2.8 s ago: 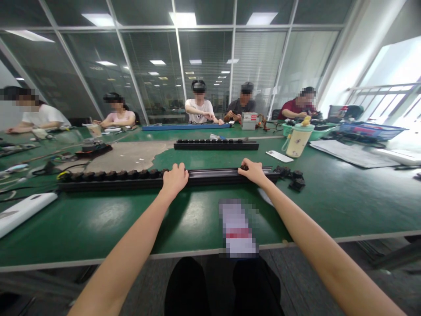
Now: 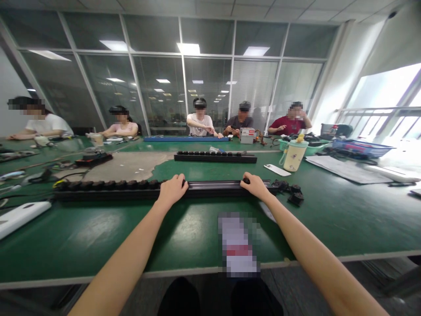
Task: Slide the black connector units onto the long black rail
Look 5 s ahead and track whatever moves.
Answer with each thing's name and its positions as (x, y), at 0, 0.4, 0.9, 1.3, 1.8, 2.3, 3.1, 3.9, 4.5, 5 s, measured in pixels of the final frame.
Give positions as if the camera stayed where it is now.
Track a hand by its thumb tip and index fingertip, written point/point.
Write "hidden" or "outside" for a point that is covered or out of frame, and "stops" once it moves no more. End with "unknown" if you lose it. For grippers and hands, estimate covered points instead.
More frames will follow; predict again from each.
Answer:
right hand: (242, 182)/(244, 182) (241, 183)/(245, 182) (242, 182)/(245, 182) (241, 182)/(246, 181) (243, 182)/(248, 182) (243, 182)/(247, 182) (244, 182)/(249, 183) (244, 182)/(252, 183) stops

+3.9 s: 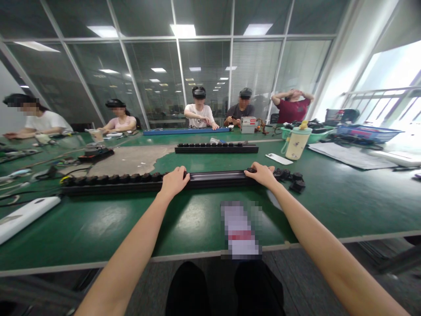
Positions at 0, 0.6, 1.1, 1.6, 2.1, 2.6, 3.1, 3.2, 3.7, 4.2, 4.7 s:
black connector unit: (251, 170) (254, 170) (254, 170) (253, 170) (252, 169) (254, 169) (254, 169) (255, 170) (258, 169) stops
right hand: (245, 172)/(253, 172) (249, 171)/(255, 171) (249, 171)/(255, 170) (248, 171)/(254, 170) (247, 170)/(253, 169) (249, 170)/(254, 168) (250, 171)/(252, 169) stops

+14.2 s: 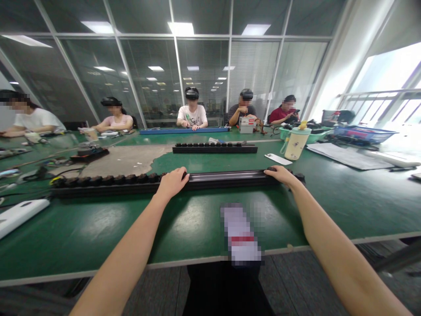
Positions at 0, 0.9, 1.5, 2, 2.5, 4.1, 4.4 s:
black connector unit: (272, 169) (273, 169) (274, 169) (274, 169) (276, 169) (281, 172) (282, 172)
right hand: (264, 171)/(266, 173) (265, 171)/(267, 171) (267, 171)/(271, 166) (267, 171)/(270, 168) (269, 170)/(271, 168) (275, 171)/(277, 170) (276, 173)/(277, 172)

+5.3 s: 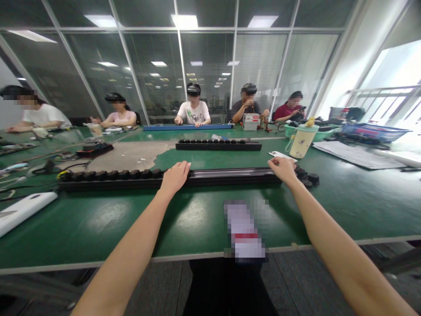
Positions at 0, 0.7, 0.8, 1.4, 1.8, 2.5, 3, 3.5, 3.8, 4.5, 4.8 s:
right hand: (270, 161)/(269, 164) (267, 164)/(266, 167) (267, 165)/(265, 167) (265, 167)/(264, 168) stops

